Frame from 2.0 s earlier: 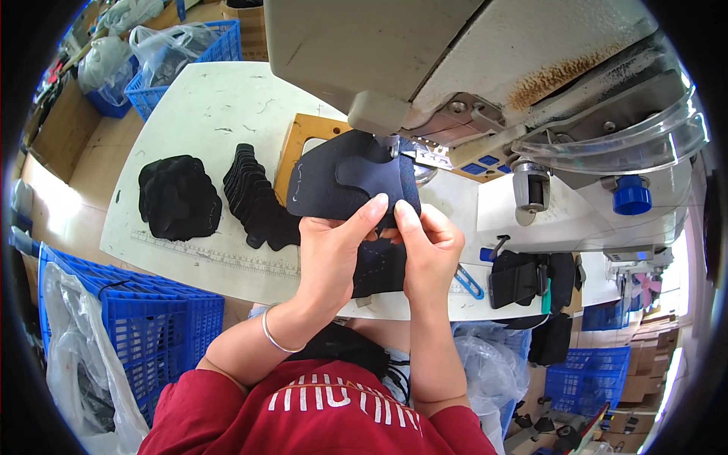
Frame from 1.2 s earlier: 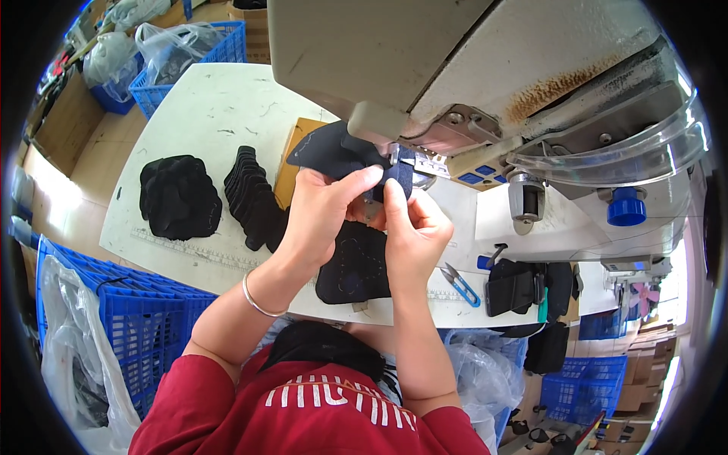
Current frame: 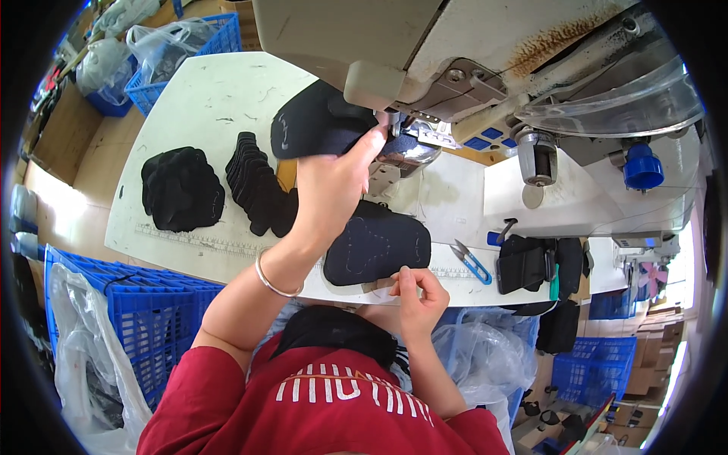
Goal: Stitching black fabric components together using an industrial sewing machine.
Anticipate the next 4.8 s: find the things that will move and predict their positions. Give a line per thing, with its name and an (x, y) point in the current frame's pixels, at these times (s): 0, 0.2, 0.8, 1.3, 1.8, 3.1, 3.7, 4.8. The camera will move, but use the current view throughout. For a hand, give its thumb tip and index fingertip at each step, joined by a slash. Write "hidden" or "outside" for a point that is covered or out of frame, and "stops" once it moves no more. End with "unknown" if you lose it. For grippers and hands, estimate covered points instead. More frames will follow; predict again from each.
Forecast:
black fabric panel with stitched patch: (324, 119) (331, 160) (341, 162) (349, 172) (362, 185) (401, 175) (389, 171) (383, 157)
left hand: (382, 142)/(384, 146) (365, 201)/(373, 185) (352, 138)/(354, 138) (358, 149)/(361, 153) (364, 173)/(369, 164) (402, 175)/(406, 167) (386, 158)/(385, 139) (380, 130)/(385, 135)
right hand: (405, 270)/(398, 278) (416, 266)/(412, 272) (392, 185)/(397, 154) (394, 191)/(402, 161) (404, 200)/(407, 172) (431, 167)/(433, 150) (449, 182)/(472, 157) (422, 183)/(422, 162)

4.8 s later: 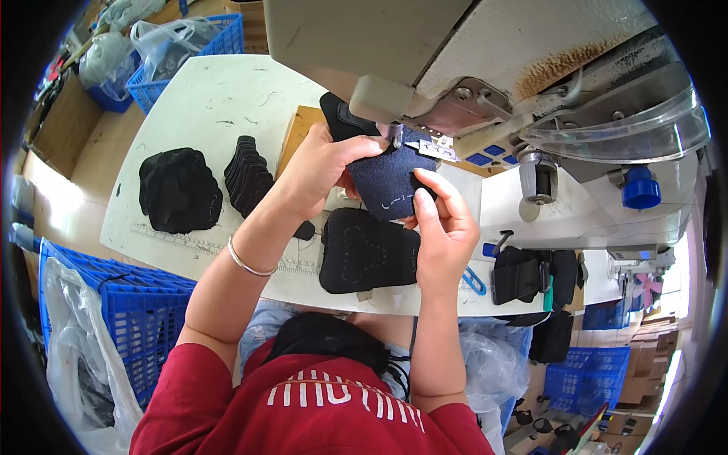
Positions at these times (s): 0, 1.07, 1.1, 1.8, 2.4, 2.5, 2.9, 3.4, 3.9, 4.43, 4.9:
black fabric panel with stitched patch: (381, 165) (380, 160) (379, 160) (386, 158) (384, 154) (380, 152) (235, 163) (184, 194) stops
black fabric panel with chalk marks: (371, 250) (371, 250) (371, 250) (371, 250) (371, 250) (371, 250) (371, 250) (372, 249) (407, 252) (400, 241) (400, 241)
small black three-lobed fabric patch: (261, 218) (261, 218) (261, 218) (261, 218) (261, 218) (261, 218) (261, 218) (276, 218) (312, 231) (379, 249) (380, 252)
left hand: (379, 137)/(383, 143) (362, 140)/(363, 142) (360, 141)/(361, 144) (361, 156)/(367, 163) (365, 150)/(374, 157) (364, 143)/(373, 149) (215, 174)/(213, 166) (291, 228)/(278, 209) (319, 234)/(314, 234) (366, 239)/(364, 237) (366, 241)/(364, 237)
right hand: (420, 192)/(420, 170) (426, 181)/(422, 162) (427, 180)/(423, 162) (463, 179)/(456, 168) (433, 173)/(427, 156) (431, 171)/(426, 153) (454, 233)/(459, 215) (419, 254)/(434, 238) (450, 250)/(455, 252) (408, 258)/(406, 249) (405, 259)/(403, 264)

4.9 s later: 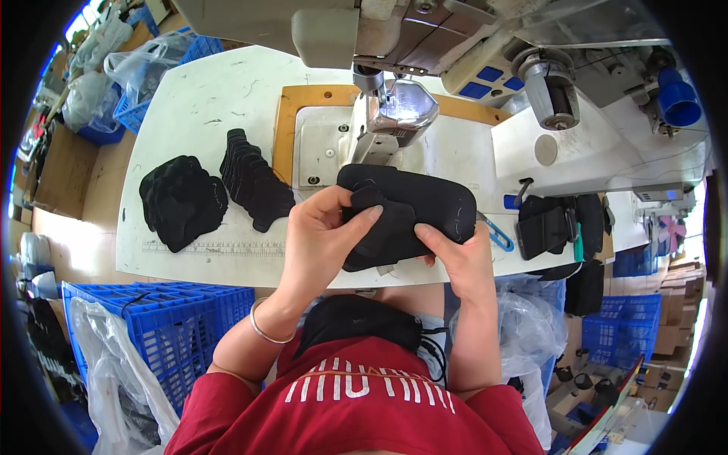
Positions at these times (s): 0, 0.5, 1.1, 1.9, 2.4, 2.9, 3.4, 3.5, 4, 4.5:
black fabric panel with chalk marks: (411, 205) (408, 205) (389, 210) (378, 132) (376, 124) (373, 123) (377, 122) (376, 122) (367, 122) (367, 126)
small black three-lobed fabric patch: (384, 221) (386, 222) (362, 214) (345, 132) (344, 119) (344, 119) (349, 120) (348, 121) (344, 120) (352, 123)
left hand: (374, 212)/(372, 207) (375, 212)/(370, 210) (379, 224)/(382, 211) (372, 129)/(373, 118) (368, 104)/(371, 103) (366, 104)/(374, 99) (367, 101)/(372, 98) (368, 100)/(374, 97) (365, 100)/(373, 98) (369, 113)/(373, 113)
right hand: (420, 224)/(419, 229) (418, 225)/(417, 229) (407, 228)/(402, 222) (420, 142)/(412, 125) (419, 127)/(413, 107) (418, 122)/(411, 104) (423, 119)/(418, 108) (423, 122)/(433, 109) (426, 148)/(429, 134) (398, 144)/(392, 161)

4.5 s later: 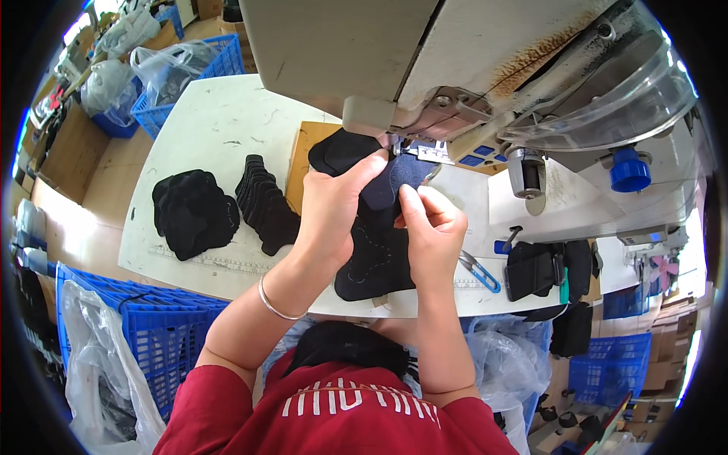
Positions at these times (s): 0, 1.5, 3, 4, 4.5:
black fabric panel with chalk marks: (378, 173) (374, 172) (377, 157) stops
small black three-lobed fabric patch: (369, 173) (363, 169) (375, 155) (382, 153) (384, 154)
left hand: (380, 161)/(384, 160) (393, 188)/(393, 185) (386, 173)/(377, 200) (377, 144)/(376, 157) (377, 149)/(360, 167)
right hand: (402, 191)/(396, 205) (406, 204)/(400, 212) (403, 181)/(395, 201) (367, 213)/(355, 216) (363, 236)/(353, 237)

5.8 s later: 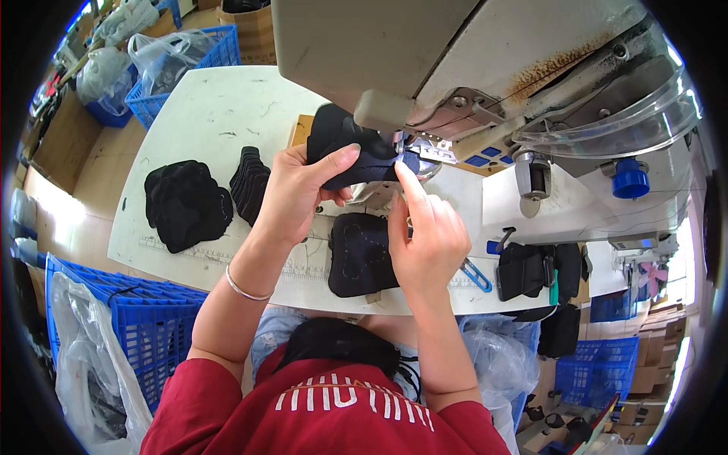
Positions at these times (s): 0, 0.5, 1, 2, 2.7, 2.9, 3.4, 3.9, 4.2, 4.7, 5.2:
black fabric panel with chalk marks: (355, 151) (349, 156) (348, 160) (353, 179) (356, 179) (355, 174) (351, 151) (344, 133) (335, 133) (326, 143) (339, 159)
small black three-lobed fabric patch: (370, 144) (367, 144) (365, 146) (370, 172) (375, 174) (375, 168) (369, 145) (365, 131) (359, 127) (352, 131) (362, 145)
left hand: (353, 147)/(355, 153) (356, 153)/(358, 162) (362, 164)/(365, 166) (377, 195)/(380, 191) (381, 201)/(388, 215) (383, 190)/(390, 205) (378, 165)/(379, 188) (375, 151)/(380, 153) (375, 153)/(385, 160) (377, 158)/(382, 158) (268, 125)/(308, 128)
right hand: (399, 198)/(402, 166) (408, 197)/(411, 164) (416, 191)/(414, 163) (401, 214)/(395, 215) (407, 206)/(401, 212) (408, 197)/(402, 206) (402, 179)/(396, 192) (381, 235)/(374, 243) (370, 250)/(365, 259) (370, 250)/(364, 259) (388, 238)/(388, 240)

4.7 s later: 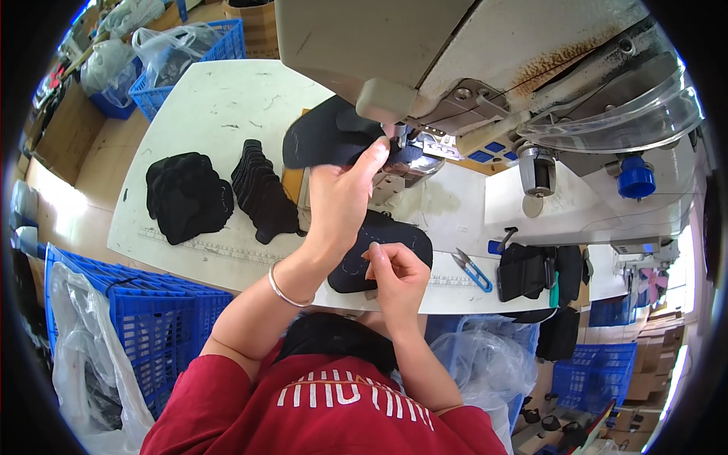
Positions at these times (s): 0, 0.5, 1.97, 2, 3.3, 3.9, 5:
black fabric panel with chalk marks: (330, 135) (343, 152) (360, 187) (361, 187) (391, 187) (395, 183) (386, 177)
small black three-lobed fabric patch: (357, 124) (366, 138) (372, 154) (373, 155) (375, 173) (379, 170) (366, 140)
left hand: (382, 152)/(386, 152) (272, 116)/(312, 120) (360, 158)/(365, 157) (361, 160)/(366, 159) (395, 195)/(399, 191) (403, 186)/(410, 183) (388, 162)/(386, 139)
right hand: (371, 246)/(365, 254) (390, 234)/(390, 236) (393, 198)/(402, 172) (393, 198)/(402, 174) (441, 182)/(435, 171) (436, 172)/(431, 158) (416, 207)/(424, 181)

